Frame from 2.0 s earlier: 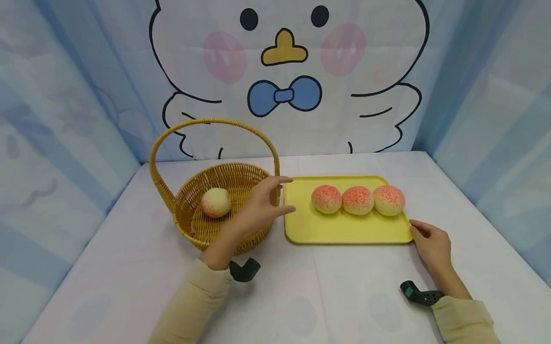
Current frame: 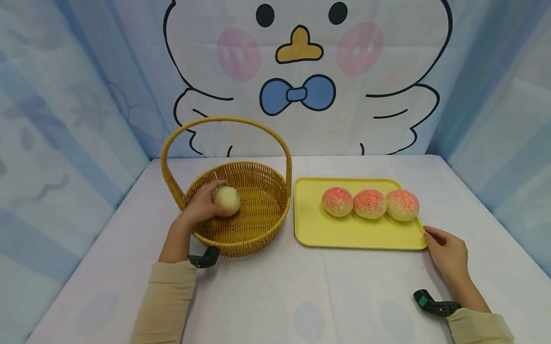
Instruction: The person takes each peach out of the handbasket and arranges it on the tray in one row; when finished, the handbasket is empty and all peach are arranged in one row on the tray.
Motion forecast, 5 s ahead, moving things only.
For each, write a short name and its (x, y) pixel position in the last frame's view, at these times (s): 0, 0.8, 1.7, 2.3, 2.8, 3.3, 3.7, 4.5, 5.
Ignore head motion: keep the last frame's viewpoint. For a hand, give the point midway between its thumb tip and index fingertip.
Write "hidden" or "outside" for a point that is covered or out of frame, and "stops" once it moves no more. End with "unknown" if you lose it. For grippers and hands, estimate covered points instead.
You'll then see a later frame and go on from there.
pink and cream peach: (226, 201) (227, 202) (229, 213) (240, 209) (242, 208) (254, 203) (273, 207) (314, 209) (321, 218)
left hand: (231, 196) (232, 200) (237, 210) (248, 207) (251, 206) (262, 204) (281, 208) (322, 210) (327, 218)

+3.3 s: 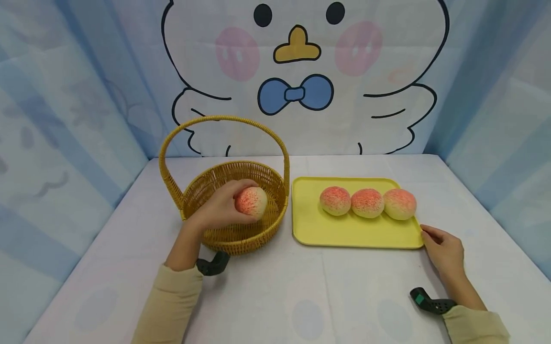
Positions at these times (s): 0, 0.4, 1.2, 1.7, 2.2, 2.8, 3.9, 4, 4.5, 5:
pink and cream peach: (251, 203) (270, 206) (312, 208) (318, 217) (314, 220) (312, 214) (307, 202) stops
left hand: (260, 203) (279, 207) (319, 209) (325, 217) (319, 219) (316, 211) (309, 199) (308, 198) (308, 195) (309, 212)

